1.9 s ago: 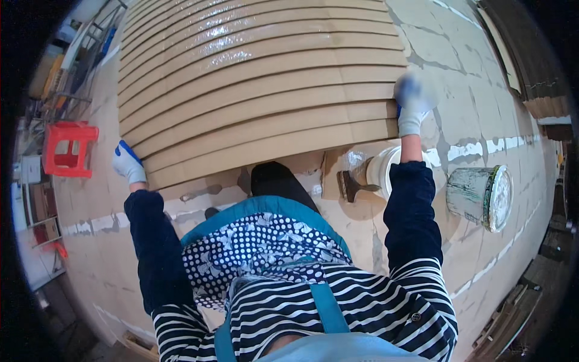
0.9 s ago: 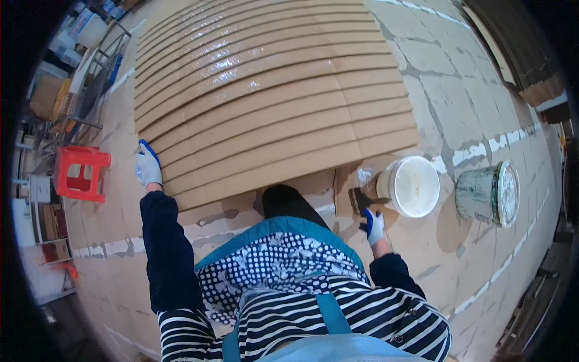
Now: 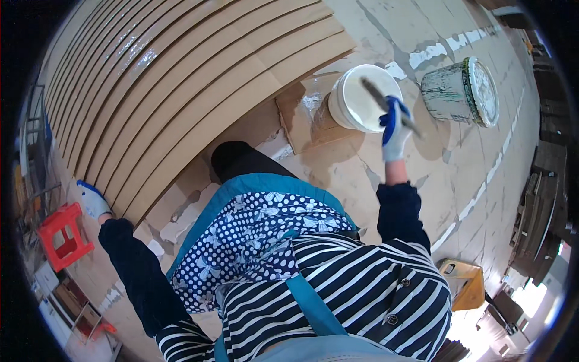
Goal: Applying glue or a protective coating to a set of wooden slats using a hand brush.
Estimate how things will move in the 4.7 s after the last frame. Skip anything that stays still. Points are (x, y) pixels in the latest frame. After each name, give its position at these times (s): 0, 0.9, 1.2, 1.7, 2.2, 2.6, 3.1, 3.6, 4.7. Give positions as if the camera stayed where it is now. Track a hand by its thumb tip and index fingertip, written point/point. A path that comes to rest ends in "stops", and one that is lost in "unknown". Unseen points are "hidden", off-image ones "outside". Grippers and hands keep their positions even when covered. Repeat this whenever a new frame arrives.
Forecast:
wide wooden-handled glue brush: (387, 105) (363, 101) (384, 92) (408, 107) (390, 92) (162, 118) (134, 130) (128, 147) (131, 177)
left hand: (85, 184)/(80, 185) (84, 175)/(89, 184) (84, 180)/(86, 187) (86, 174)/(87, 178) (84, 175)/(83, 175) (87, 169)/(96, 177) (88, 171)/(99, 178) unknown
right hand: (393, 103)/(390, 99) (366, 93)/(371, 96) (398, 90)/(392, 87) (423, 117)/(410, 111) (387, 105)/(392, 95) (171, 116)/(167, 100) (120, 128)/(129, 113) (116, 150)/(125, 136) (124, 180)/(129, 173)

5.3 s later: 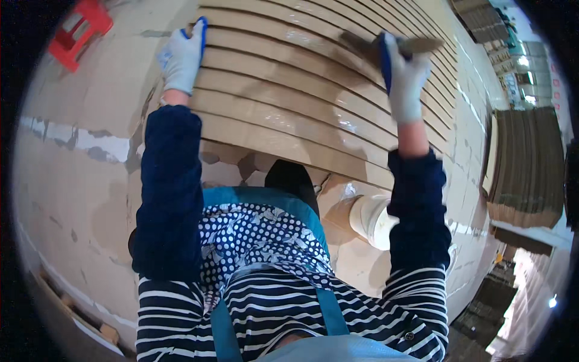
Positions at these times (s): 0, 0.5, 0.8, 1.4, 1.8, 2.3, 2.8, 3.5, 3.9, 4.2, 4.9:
wide wooden-handled glue brush: (385, 50) (393, 63) (366, 122) (393, 51) outside outside (329, 41) (278, 121) (442, 227) (395, 224) (373, 216)
left hand: (206, 23)/(188, 38) (190, 28)/(175, 43) (196, 24)/(181, 39) (198, 28)/(178, 45) (206, 26)/(186, 40) (206, 26)/(186, 41) (207, 21)/(187, 38) (205, 21)/(185, 36) (190, 25)/(178, 26) (185, 18)/(170, 24) (181, 18)/(156, 29)
right hand: (387, 37)/(387, 47) (400, 52)/(396, 55) (374, 103)/(376, 103) (398, 44)/(390, 35) outside outside (320, 29)/(327, 31) (276, 117)/(275, 107) (443, 228)/(448, 222) (404, 224)/(404, 221) (371, 213)/(370, 211)

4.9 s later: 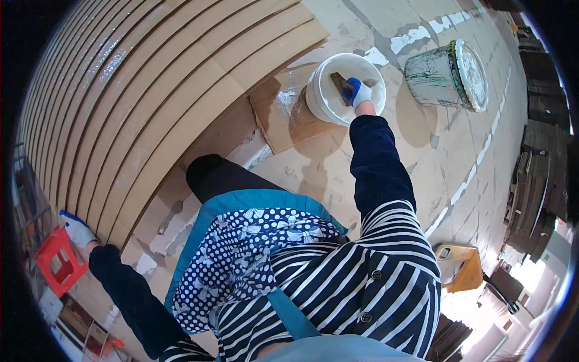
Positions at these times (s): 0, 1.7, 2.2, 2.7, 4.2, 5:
wide wooden-handled glue brush: (346, 88) (393, 94) (378, 80) (133, 62) (116, 59) (125, 5)
left hand: (64, 209)/(70, 222) (66, 205)/(65, 204) (68, 209)/(72, 212) (66, 206)/(73, 210) (113, 35)/(114, 53) outside/(114, 8)
right hand: (341, 87)/(340, 86) (414, 97)/(403, 87) (370, 98)/(379, 82) (136, 58)/(136, 50) outside outside

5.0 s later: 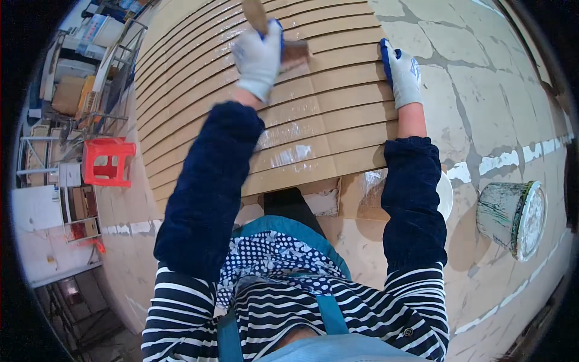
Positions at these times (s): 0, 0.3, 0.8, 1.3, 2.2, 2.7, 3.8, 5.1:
wide wooden-handled glue brush: (279, 43) (282, 110) (256, 136) (250, 132) (288, 77) (295, 112) (264, 150) (282, 186)
left hand: (277, 25)/(268, 39) (290, 86)/(284, 100) (258, 121)/(258, 128) (248, 111)/(253, 125) (287, 45)/(276, 61) (299, 96)/(289, 108) (264, 158)/(262, 145) (280, 171)/(278, 172)
right hand: (384, 41)/(389, 60) (386, 45)/(392, 62) (387, 46)/(395, 63) (387, 45)/(395, 62) (387, 45)/(394, 63) (387, 46)/(394, 62) (390, 55)/(389, 44) (398, 52)/(400, 44)

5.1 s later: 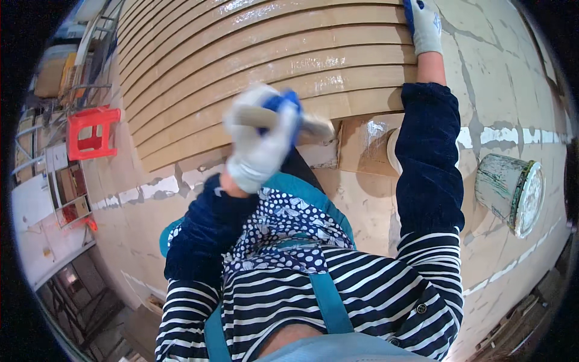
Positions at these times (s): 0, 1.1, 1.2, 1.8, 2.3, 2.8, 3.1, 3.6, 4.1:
wide wooden-handled glue brush: (289, 122) (206, 157) (208, 162) (201, 94) outside outside (276, 6) (306, 52) (370, 183)
left hand: (287, 104)/(284, 106) (184, 146)/(187, 151) (183, 146)/(186, 149) (183, 74)/(187, 81) outside outside outside (299, 46)/(296, 48) (369, 191)/(373, 176)
right hand: (411, 3)/outside outside/(418, 4) outside/(418, 5) outside/(416, 5) outside/(414, 12) outside/(412, 12) outside/(410, 14) outside/(410, 10) (417, 9)/outside

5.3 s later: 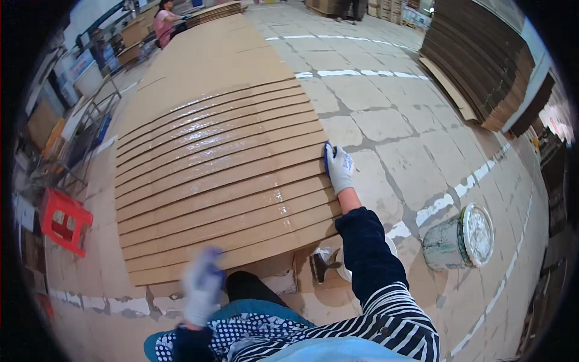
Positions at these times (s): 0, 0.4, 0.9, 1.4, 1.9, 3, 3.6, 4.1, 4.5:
fanned stack of brown cardboard sheets: (222, 136) (222, 136) (192, 141) (194, 143) (197, 141) (203, 137) (220, 179) (229, 204) (227, 208)
left hand: (215, 275)/(211, 257) (125, 252)/(130, 254) (130, 250)/(135, 259) (133, 250)/(142, 246) (146, 261)/(136, 255) (133, 263)/(139, 269) (103, 258)/(111, 253) (120, 252)/(120, 257) (122, 253)/(123, 256)
right hand: (328, 145)/(333, 154) (331, 144)/(332, 149) (330, 140)/(334, 146) (350, 173)/(347, 169) (347, 177)/(345, 174) (357, 189)/(358, 187) (376, 181)/(367, 180) (356, 187)/(358, 191) (358, 183)/(360, 186)

